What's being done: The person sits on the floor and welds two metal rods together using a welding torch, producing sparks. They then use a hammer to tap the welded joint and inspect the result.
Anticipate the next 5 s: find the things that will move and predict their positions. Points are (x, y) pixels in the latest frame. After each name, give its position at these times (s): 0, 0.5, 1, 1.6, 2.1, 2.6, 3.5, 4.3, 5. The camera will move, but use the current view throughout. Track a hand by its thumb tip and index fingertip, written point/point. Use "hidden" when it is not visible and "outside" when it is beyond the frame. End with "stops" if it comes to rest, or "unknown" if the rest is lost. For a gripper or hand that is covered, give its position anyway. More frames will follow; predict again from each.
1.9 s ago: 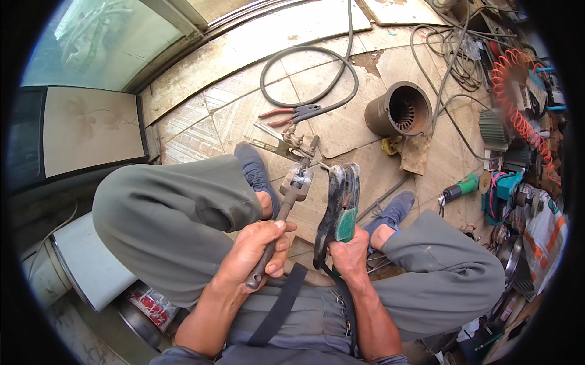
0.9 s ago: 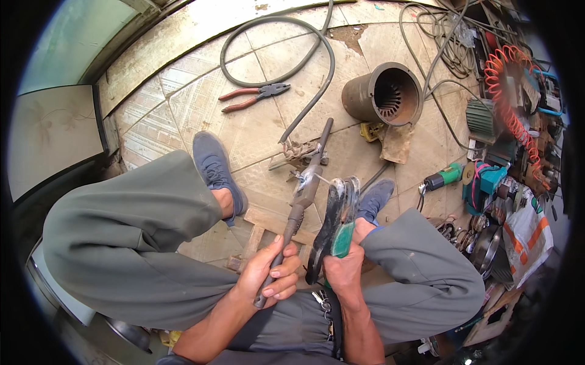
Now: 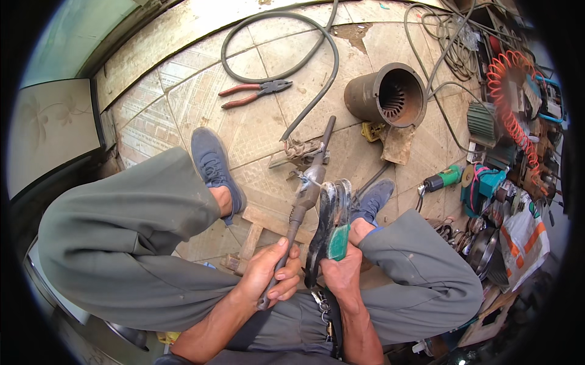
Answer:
green and black welding electrode holder: (335, 230) (334, 228) (332, 228) (331, 227) (331, 226) (331, 226) (332, 226) (331, 226) (351, 224)

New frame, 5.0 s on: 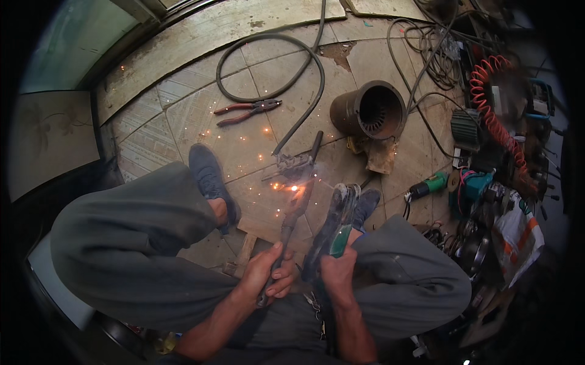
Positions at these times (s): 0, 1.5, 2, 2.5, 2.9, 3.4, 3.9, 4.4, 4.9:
long metal rod with thick middle block (tap wrench): (298, 200) (299, 197) (295, 205) (297, 201) (299, 199) (302, 198) (301, 182) (322, 210) (310, 201)
green and black welding electrode holder: (339, 230) (321, 231) (321, 231) (328, 233) (349, 230) (352, 224) (384, 265) (359, 318) (331, 304)
metal welding ground clamp: (292, 166) (291, 169) (292, 168) (293, 167) (295, 167) (296, 173) (305, 108) (339, 96) (319, 86)
left hand: (277, 242)/(288, 257) (277, 241)/(288, 257) (278, 242)/(289, 258) (276, 243)/(289, 257) (275, 243)/(288, 257) (287, 239)/(292, 246) (285, 254)/(279, 261) (291, 273)/(284, 270) (286, 270)/(284, 264)
right hand: (319, 248)/(319, 245) (311, 253)/(311, 251) (310, 253)/(309, 251) (314, 253)/(313, 249) (330, 250)/(327, 243) (332, 244)/(330, 240) (355, 276)/(358, 273) (324, 319)/(330, 323) (304, 312)/(316, 308)

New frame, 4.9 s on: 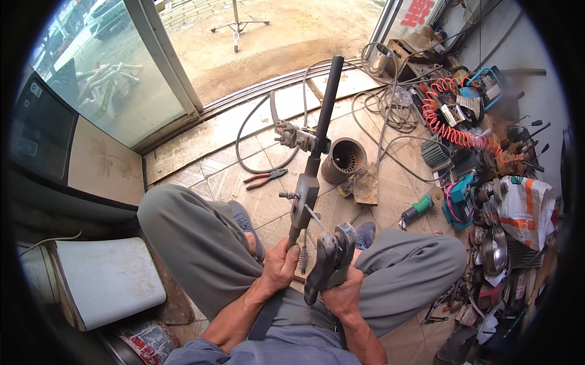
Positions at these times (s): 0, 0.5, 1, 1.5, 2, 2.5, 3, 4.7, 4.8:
green and black welding electrode holder: (333, 261) (332, 253) (328, 249) (327, 247) (327, 245) (327, 243) (328, 243) (329, 238) (330, 237)
right hand: (315, 272)/(323, 267) (316, 267)/(324, 264) (313, 264)/(321, 259) (317, 262)/(320, 256) stops

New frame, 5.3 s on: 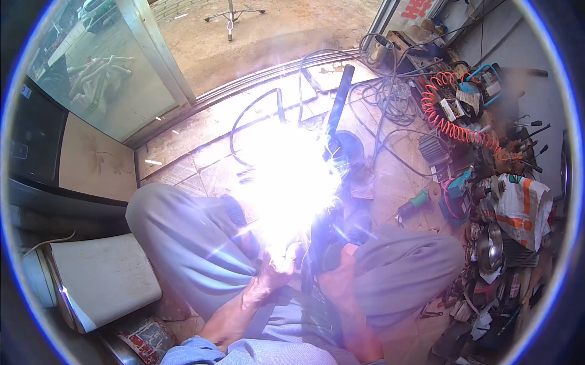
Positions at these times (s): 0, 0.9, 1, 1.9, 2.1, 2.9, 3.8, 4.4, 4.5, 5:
long metal rod with thick middle block (tap wrench): (327, 146) (287, 197) (288, 197) (292, 203) (293, 201) (290, 205) (284, 217) (288, 190) (288, 188) (287, 204)
green and black welding electrode holder: (329, 246) (407, 180) (404, 180) (393, 182) (387, 177) (378, 171) stops
chipping hammer with spring handle: (300, 244) (300, 244) (300, 244) (300, 244) (300, 244) (304, 235) (326, 215) (324, 211) (325, 209) (321, 221)
metal welding ground clamp: (295, 149) (284, 172) (285, 173) (287, 180) (287, 179) (283, 181) (277, 196) (290, 200) (290, 199) (292, 192)
left hand: (296, 244)/(295, 240) (287, 235)/(283, 247) (286, 235)/(283, 248) (294, 237)/(293, 247) (293, 235)/(296, 243) (294, 237)/(298, 240) (268, 241)/(272, 236) (276, 199)/(274, 195) (270, 190)/(268, 190) (261, 171)/(259, 197)
right hand: (311, 257)/(315, 255) (399, 184)/(399, 189) (395, 183)/(395, 188) (386, 183)/(393, 187) (384, 178)/(390, 180) (299, 254)/(305, 255) (327, 231)/(324, 233) (321, 239)/(323, 242) (323, 237)/(324, 240) (322, 249)/(326, 252)

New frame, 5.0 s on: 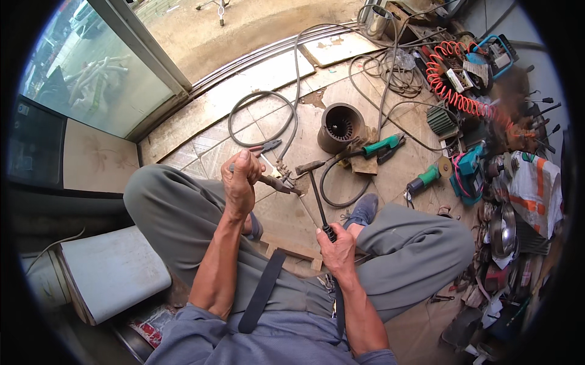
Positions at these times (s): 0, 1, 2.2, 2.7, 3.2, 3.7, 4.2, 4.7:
chipping hammer with spring handle: (318, 200) (310, 204) (312, 202) (308, 204) (308, 204) (310, 200) (299, 199) (305, 203)
left hand: (244, 150)/(245, 178) (281, 169)/(277, 191) (285, 171)/(276, 191) (284, 171)/(272, 192) (281, 167)/(271, 189) (247, 152)/(248, 177) (250, 154)/(249, 177) (243, 171)/(250, 201)
right hand: (319, 230)/(324, 233) (315, 232)/(322, 238) (315, 232)/(323, 238) (314, 232)/(322, 239) (313, 233)/(321, 239) (311, 230)/(316, 237) (304, 229)/(314, 235) (310, 236)/(318, 242)

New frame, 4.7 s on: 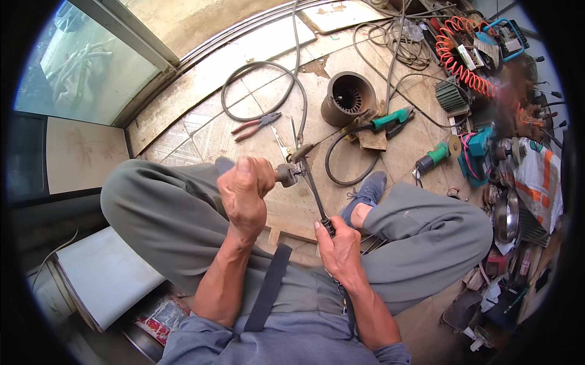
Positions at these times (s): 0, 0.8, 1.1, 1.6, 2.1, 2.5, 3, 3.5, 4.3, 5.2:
long metal rod with thick middle block (tap wrench): (285, 174) (299, 196) (298, 196) (297, 195) (294, 194) (295, 192) (294, 190) (292, 185) (289, 178) (283, 198)
chipping hammer with spring handle: (314, 189) (322, 211) (326, 211) (322, 209) (319, 214) (324, 213) (322, 213) (350, 206) (320, 214) (307, 212)
metal welding ground clamp: (290, 151) (299, 161) (297, 160) (293, 158) (289, 158) (288, 156) (285, 157) (282, 153) (278, 149) (281, 163)
left hand: (239, 158)/(250, 193) (300, 254)/(290, 264) (303, 254)/(294, 264) (304, 253)/(295, 263) (307, 254)/(296, 263) (310, 255)/(299, 264) (309, 255)/(299, 264) (302, 250)/(293, 261) (302, 245)/(296, 256) (264, 221)/(278, 224)
right hand: (320, 225)/(328, 231) (323, 247)/(329, 252) (321, 250)/(328, 254) (319, 246)/(326, 251) (320, 251)/(326, 253) (322, 252)/(328, 255) (322, 251)/(328, 254) (337, 244)/(336, 246) (324, 253)/(329, 249) (315, 250)/(323, 253)

